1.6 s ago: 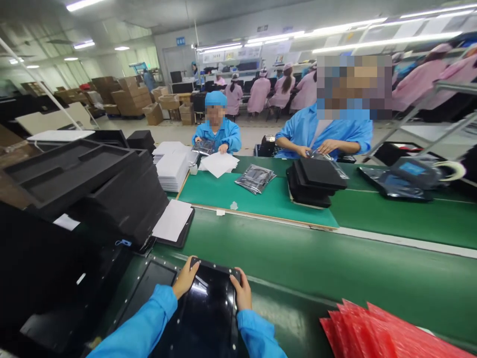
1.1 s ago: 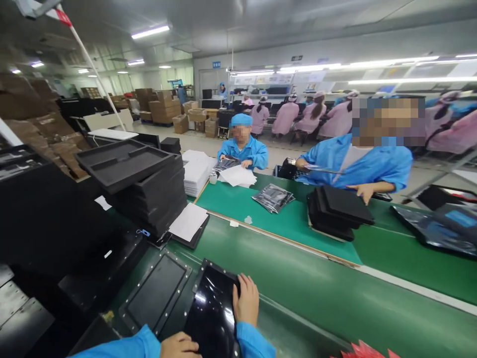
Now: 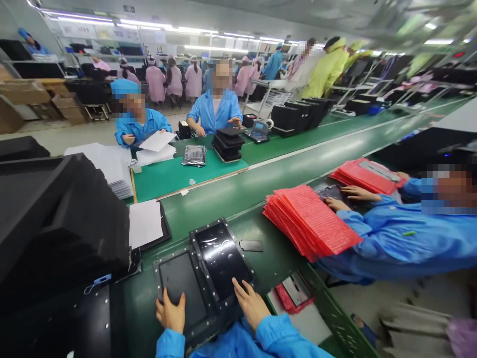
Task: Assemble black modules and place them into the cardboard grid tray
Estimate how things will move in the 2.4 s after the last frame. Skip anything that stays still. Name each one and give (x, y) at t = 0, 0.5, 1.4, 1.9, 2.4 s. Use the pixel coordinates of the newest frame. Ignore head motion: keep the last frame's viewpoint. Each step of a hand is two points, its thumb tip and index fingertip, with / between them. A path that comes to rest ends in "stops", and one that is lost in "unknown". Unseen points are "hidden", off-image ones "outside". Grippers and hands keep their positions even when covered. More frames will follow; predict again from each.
glossy black module housing: (222, 262) (228, 252) hidden hidden hidden
black cover plate with screws: (183, 288) (213, 279) (227, 268) (228, 272) (226, 264)
black module with white label: (81, 326) (81, 326) (81, 326) (81, 326) outside
left hand: (174, 295)/(160, 293) (221, 308)/(216, 301) (224, 329)/(206, 303) (160, 329)/(150, 316) outside
right hand: (249, 307)/(230, 288) (221, 278)/(209, 275) (221, 223)/(216, 224) (220, 237)/(218, 230) (126, 345)/(132, 325)

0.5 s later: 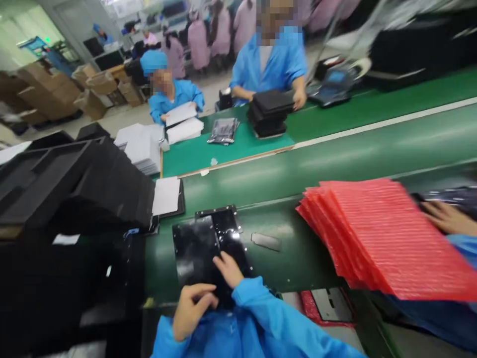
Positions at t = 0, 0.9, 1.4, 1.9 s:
black cover plate with screws: (198, 259) (224, 253) (228, 257) (227, 249)
black module with white label: (107, 276) (107, 276) (107, 276) (109, 289)
left hand: (203, 284)/(205, 277) (213, 299)/(205, 273) (161, 277)/(156, 266) (116, 305)/(111, 305)
right hand: (212, 260)/(207, 253) (231, 209)/(229, 208) (228, 223)/(230, 215) (143, 277)/(150, 266)

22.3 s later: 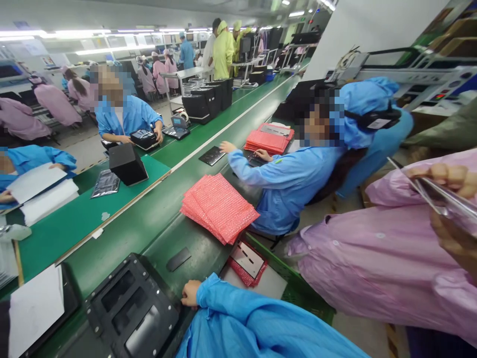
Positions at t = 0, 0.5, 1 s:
black module frame with cutouts: (134, 313) (134, 308) (142, 302)

